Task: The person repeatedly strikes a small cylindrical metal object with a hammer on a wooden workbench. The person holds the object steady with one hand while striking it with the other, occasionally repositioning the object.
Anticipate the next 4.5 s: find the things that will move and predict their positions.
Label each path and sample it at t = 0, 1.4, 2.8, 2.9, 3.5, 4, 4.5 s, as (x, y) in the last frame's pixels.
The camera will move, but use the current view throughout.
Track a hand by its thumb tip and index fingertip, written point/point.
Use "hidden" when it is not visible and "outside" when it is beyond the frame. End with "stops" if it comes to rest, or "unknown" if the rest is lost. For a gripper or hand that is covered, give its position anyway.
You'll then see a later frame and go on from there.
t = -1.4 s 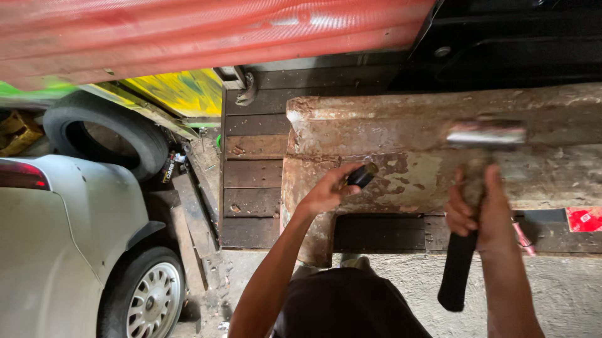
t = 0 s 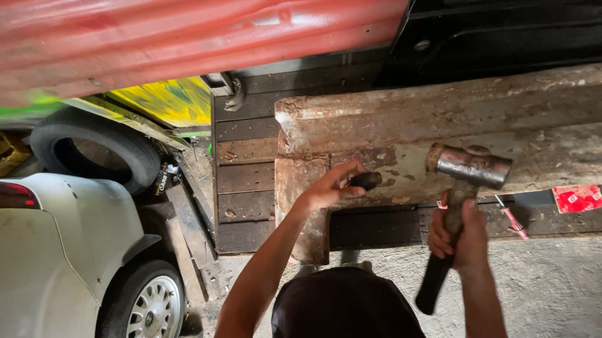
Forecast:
steel-headed hammer with black grip: (453, 216) (412, 236) (419, 152) (418, 156) (402, 140) (431, 131) (432, 134)
black-and-yellow handled screwdriver (chisel): (362, 181) (302, 174) (323, 164) (325, 165) (336, 169) (337, 166) (339, 181)
left hand: (364, 192)/(369, 178) (310, 175)/(297, 156) (332, 170)/(326, 151) (337, 169)/(334, 154) (344, 180)/(343, 166) (347, 177)/(348, 163) (347, 191)/(346, 178)
right hand: (474, 200)/(441, 204) (414, 214)/(403, 225) (398, 135)/(389, 136) (397, 139)/(394, 141) (373, 125)/(369, 128) (407, 116)/(389, 113) (400, 123)/(391, 112)

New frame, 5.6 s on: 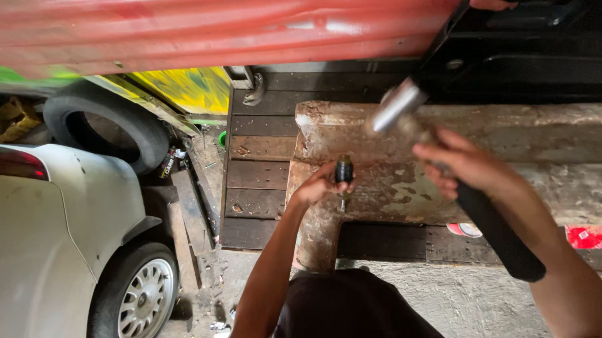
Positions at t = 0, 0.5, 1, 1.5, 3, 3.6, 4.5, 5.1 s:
steel-headed hammer with black grip: (445, 169) (458, 164) (440, 144) (442, 175) (419, 168) (428, 170) (429, 191) (450, 177)
left hand: (347, 190)/(353, 173) (350, 187)/(356, 173) (349, 184)/(354, 170) (351, 195)/(351, 183) (354, 176)/(350, 173) (355, 175)/(352, 171) (362, 185)/(359, 174) (357, 180)/(354, 173)
right hand: (418, 152)/(407, 136) (433, 145)/(419, 137) (417, 133)/(408, 129) (418, 157)/(411, 138) (390, 157)/(385, 135) (401, 157)/(396, 141) (396, 180)/(389, 158) (424, 169)/(420, 143)

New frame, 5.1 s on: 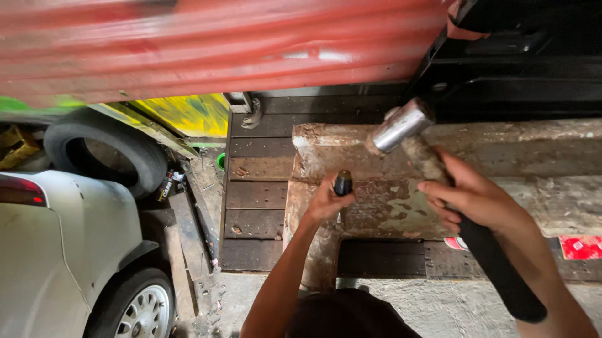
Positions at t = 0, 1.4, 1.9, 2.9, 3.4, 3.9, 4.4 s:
steel-headed hammer with black grip: (444, 192) (462, 187) (416, 191) (418, 218) (417, 211) (418, 211) (445, 228)
right hand: (419, 185)/(413, 160) (440, 187)/(431, 160) (391, 185)/(386, 168) (393, 203)/(383, 181) (388, 196)/(384, 184) (397, 196)/(390, 187) (423, 212)/(424, 206)

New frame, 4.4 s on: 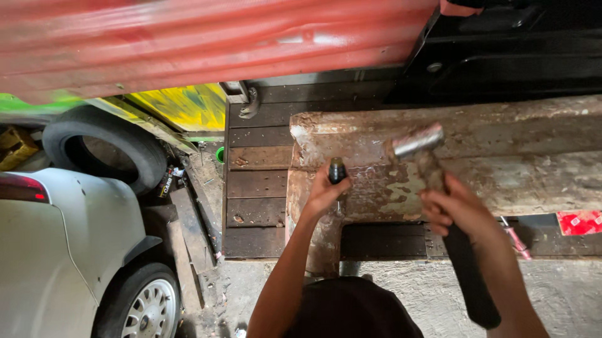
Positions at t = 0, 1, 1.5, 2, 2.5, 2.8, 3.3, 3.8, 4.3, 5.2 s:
steel-headed hammer with black grip: (444, 208) (416, 264) (410, 280) (430, 280) (425, 274) (411, 274) (390, 287) (374, 296) (378, 293) (377, 299)
black-and-yellow handled screwdriver (chisel): (337, 176) (335, 246) (355, 246) (366, 248) (339, 254) (311, 250) (286, 228) (306, 225) (312, 246) (304, 231)
left hand: (353, 178)/(345, 173) (348, 250)/(341, 222) (368, 252)/(362, 232) (352, 254)/(374, 239) (335, 262)/(348, 247) (317, 242)/(312, 236) (304, 233)/(292, 218) (321, 236)/(315, 216) (318, 256)/(321, 234) (320, 243)/(317, 224)
right hand: (422, 194)/(423, 188) (405, 256)/(407, 236) (399, 272)/(413, 238) (420, 259)/(421, 239) (413, 257)/(414, 226) (397, 260)/(394, 227) (382, 270)/(386, 235) (372, 278)/(373, 253) (374, 273)/(376, 250) (375, 277)/(378, 252)

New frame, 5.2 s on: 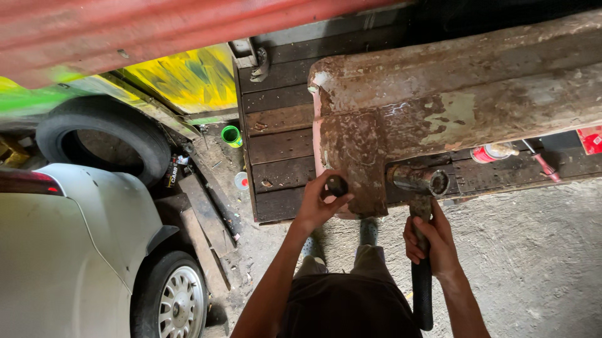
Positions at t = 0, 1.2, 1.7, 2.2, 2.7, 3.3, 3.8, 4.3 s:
steel-headed hammer with black grip: (420, 239) (427, 238) (425, 236) (467, 235) (425, 241) (430, 248) (424, 244) (407, 248)
black-and-yellow handled screwdriver (chisel): (336, 187) (332, 185) (344, 179) (354, 185) (312, 196) (329, 189) (345, 193) (338, 200)
left hand: (353, 196)/(348, 179) (348, 198)/(345, 182) (356, 192)/(355, 171) (365, 200)/(368, 174) (327, 205)/(319, 190) (347, 198)/(341, 184) (360, 203)/(357, 183) (348, 206)/(349, 186)
right hand: (416, 218)/(414, 196) (423, 217)/(421, 195) (421, 216)/(417, 193) (454, 219)/(437, 198) (417, 218)/(412, 212) (422, 223)/(415, 215) (415, 219)/(410, 190) (385, 231)/(384, 226)

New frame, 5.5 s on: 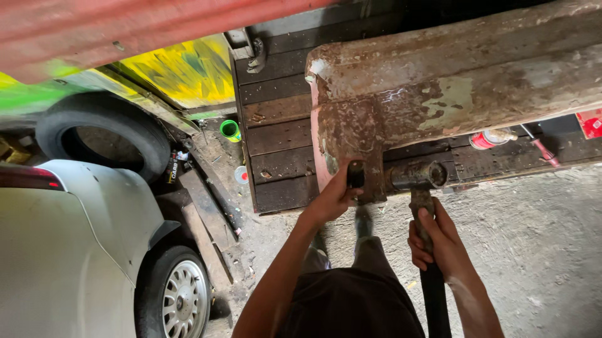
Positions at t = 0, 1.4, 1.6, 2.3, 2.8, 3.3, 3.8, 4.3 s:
steel-headed hammer with black grip: (426, 239) (478, 217) (492, 218) (445, 228) (576, 226) (474, 221) (435, 235) (383, 258)
black-and-yellow handled screwdriver (chisel): (356, 177) (362, 185) (363, 188) (368, 187) (367, 186) (368, 184) (334, 185) (290, 196)
left hand: (349, 195)/(365, 161) (360, 200)/(376, 180) (360, 200)/(374, 181) (372, 201)/(377, 177) (361, 201)/(378, 178) (362, 199)/(381, 173) (339, 200)/(345, 180) (304, 204)/(294, 190)
right hand: (420, 208)/(413, 207) (465, 207)/(449, 187) (491, 215)/(470, 192) (435, 201)/(431, 201) outside/(547, 192) (463, 199)/(453, 194) (414, 226)/(410, 216) (367, 262)/(363, 232)

